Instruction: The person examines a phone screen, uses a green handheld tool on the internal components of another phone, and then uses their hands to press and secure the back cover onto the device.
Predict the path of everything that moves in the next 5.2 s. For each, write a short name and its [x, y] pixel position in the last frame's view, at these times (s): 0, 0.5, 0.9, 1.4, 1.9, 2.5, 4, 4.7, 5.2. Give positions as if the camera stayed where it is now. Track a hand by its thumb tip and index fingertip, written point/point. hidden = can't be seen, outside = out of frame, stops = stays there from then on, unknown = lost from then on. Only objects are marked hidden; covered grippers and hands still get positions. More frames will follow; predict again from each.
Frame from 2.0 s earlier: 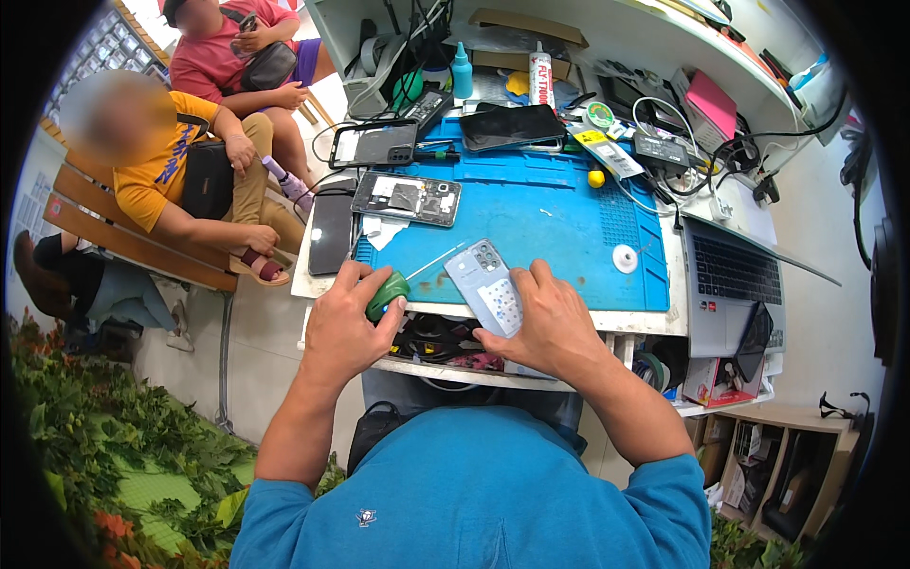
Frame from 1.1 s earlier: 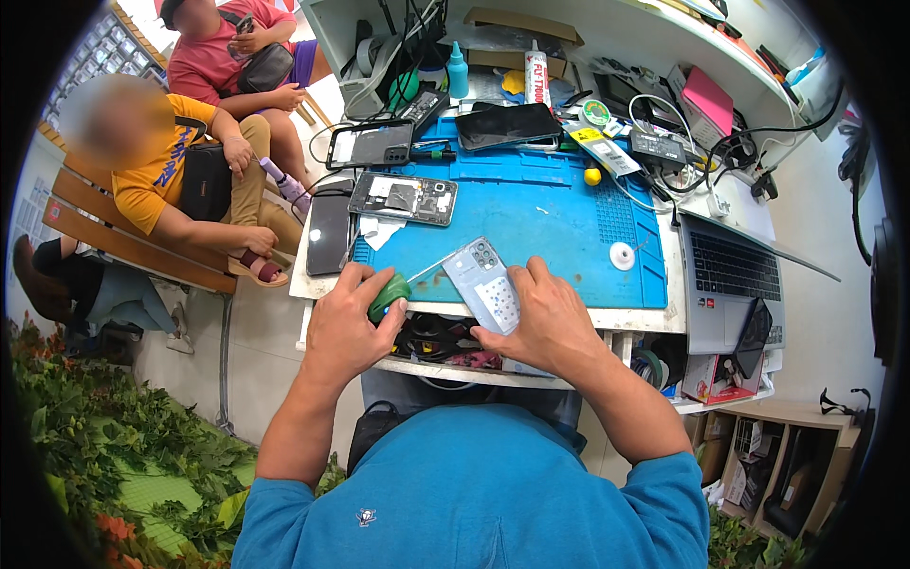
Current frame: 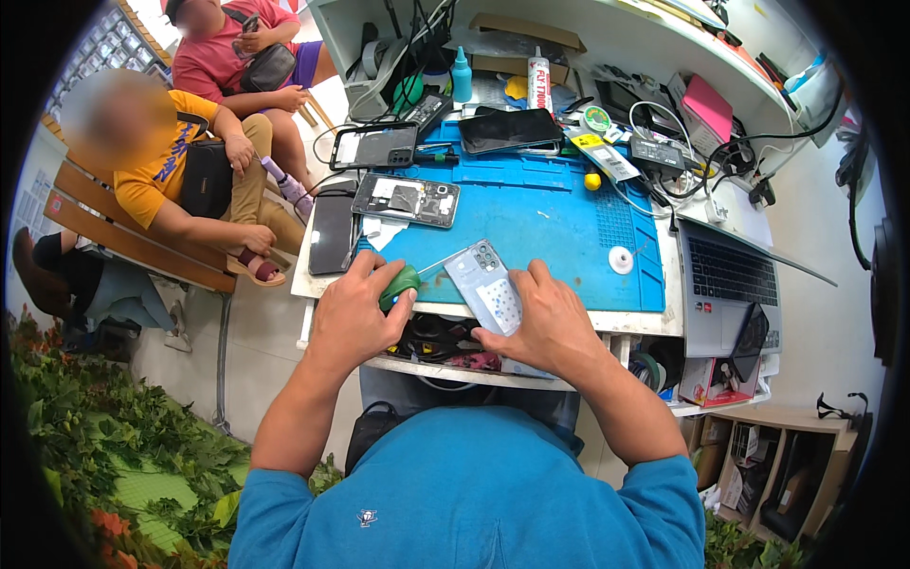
green-handled tool with thin metal shaft: [402, 284] [410, 277] [379, 283] [391, 319] [393, 320] [393, 310] [396, 313] [411, 301] [422, 298]
light blue phone with white sticker: [488, 287] [487, 289] [510, 300] [522, 285] stops
left hand: [408, 294]/[401, 267] [415, 288]/[408, 259] [386, 293]/[383, 261] [397, 331]/[392, 302] [402, 331]/[395, 302] [402, 321]/[395, 291] [402, 324]/[398, 295] [420, 313]/[413, 284] [427, 312]/[422, 280]
right hand: [482, 337]/[518, 289] [485, 337]/[518, 289] [539, 326]/[514, 270] [493, 336]/[487, 295] [504, 332]/[488, 310] stops

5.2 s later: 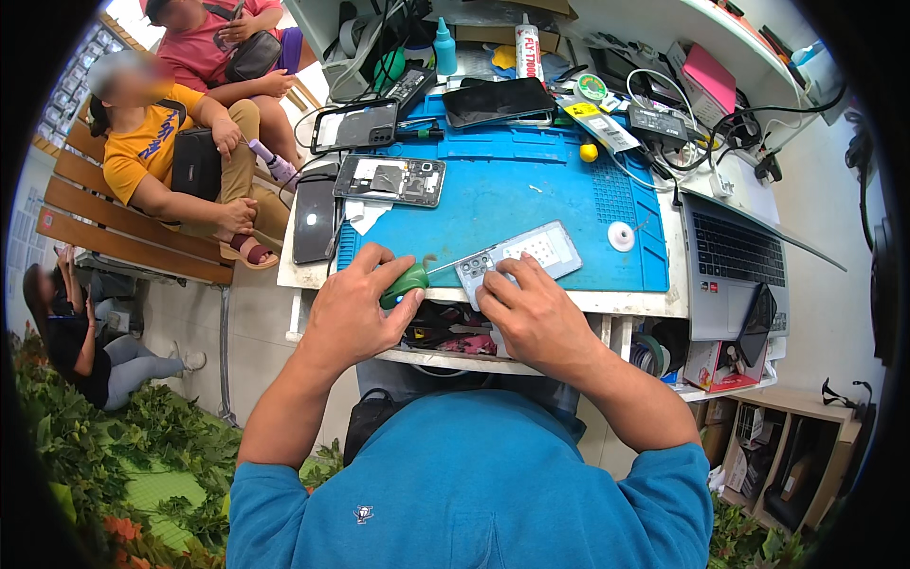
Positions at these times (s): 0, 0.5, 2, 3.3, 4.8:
green-handled tool with thin metal shaft: [409, 282] [411, 279] [423, 270] [395, 283] [381, 287]
left hand: [416, 296]/[409, 263] [420, 295]/[412, 262] [431, 284]/[426, 250] [404, 295]/[399, 264] [390, 299]/[386, 265]

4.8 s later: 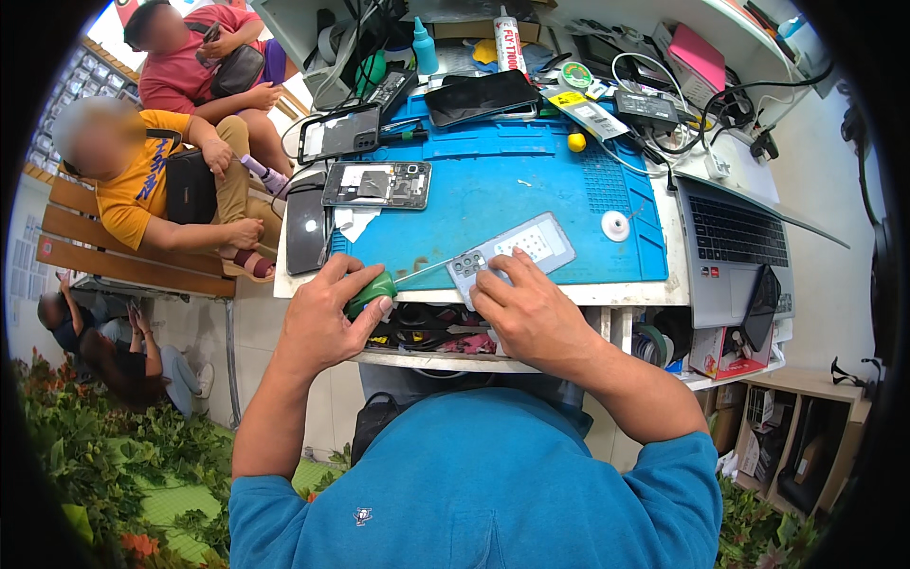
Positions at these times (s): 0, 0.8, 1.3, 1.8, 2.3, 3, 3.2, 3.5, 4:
green-handled tool with thin metal shaft: [375, 293] [377, 288] [387, 277] [375, 287] [382, 271] [340, 312] [375, 297] [380, 295] [384, 291]
left hand: [384, 304]/[379, 271] [386, 297]/[380, 266] [395, 289]/[389, 259] [386, 294]/[381, 264] [390, 283]/[385, 249] [352, 338]/[358, 299] [383, 307]/[377, 276] [389, 304]/[382, 274] [394, 300]/[384, 270]

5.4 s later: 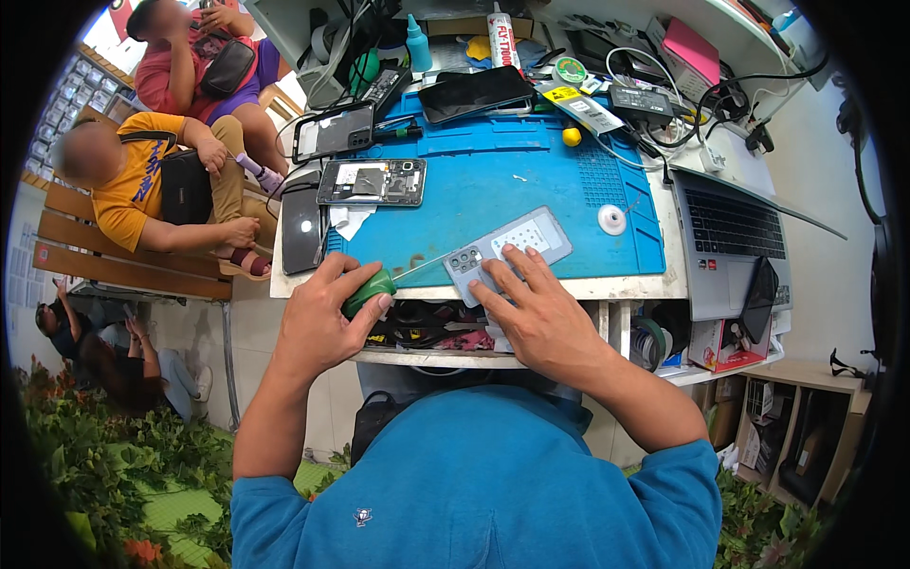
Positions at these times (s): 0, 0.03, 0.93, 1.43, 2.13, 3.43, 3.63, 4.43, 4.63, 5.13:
green-handled tool with thin metal shaft: [374, 290] [374, 290] [390, 275] [406, 265] [409, 263] [413, 259] [445, 236] [464, 230] stops
left hand: [386, 300]/[377, 269] [385, 300]/[376, 270] [403, 283]/[393, 253] [414, 277]/[406, 247] [419, 273]/[411, 243] [423, 268]/[413, 239] [455, 246]/[444, 217] [473, 244]/[466, 215] stops

